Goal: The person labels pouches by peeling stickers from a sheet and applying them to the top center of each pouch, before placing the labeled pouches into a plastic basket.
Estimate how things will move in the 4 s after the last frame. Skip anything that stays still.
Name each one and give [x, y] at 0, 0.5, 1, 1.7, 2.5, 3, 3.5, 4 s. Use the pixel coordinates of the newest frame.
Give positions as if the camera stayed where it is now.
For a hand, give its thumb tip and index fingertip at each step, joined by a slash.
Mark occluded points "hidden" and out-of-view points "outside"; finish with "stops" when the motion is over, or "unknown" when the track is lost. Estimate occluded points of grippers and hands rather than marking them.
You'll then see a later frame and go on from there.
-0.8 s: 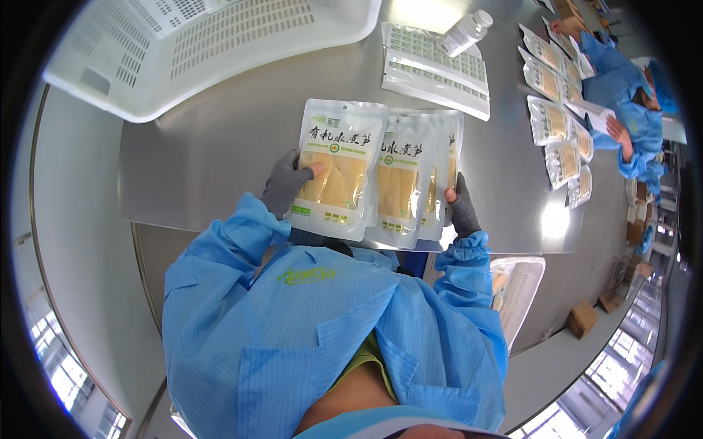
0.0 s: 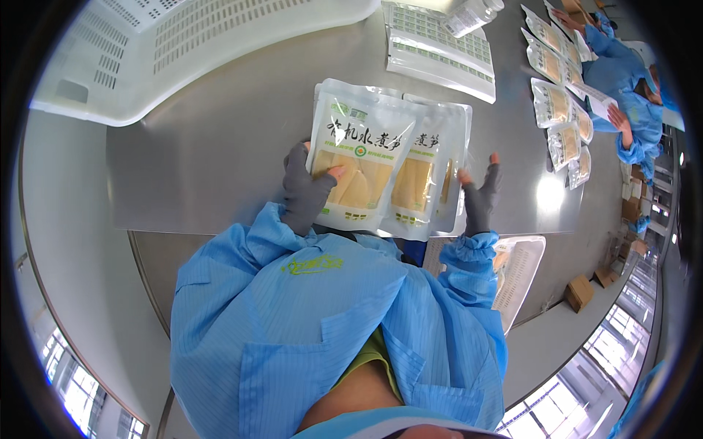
stack of bamboo shoot pouches: [387, 160] [382, 165] [380, 166] [376, 161] [396, 156] [431, 163] [516, 247] [495, 257]
left hand: [337, 166]/[316, 143] [321, 110]/[339, 116] [317, 109]/[339, 115] [303, 101]/[322, 106] [346, 135]/[352, 129] [417, 118]/[414, 129] [546, 228]/[528, 222] [514, 249]/[521, 249]
right hand: [460, 171]/[494, 156] [381, 128]/[375, 121] [376, 124]/[399, 110] [444, 137]/[483, 127] [436, 180]/[447, 160] [439, 202]/[439, 182] [496, 270]/[496, 255] [467, 253]/[462, 248]

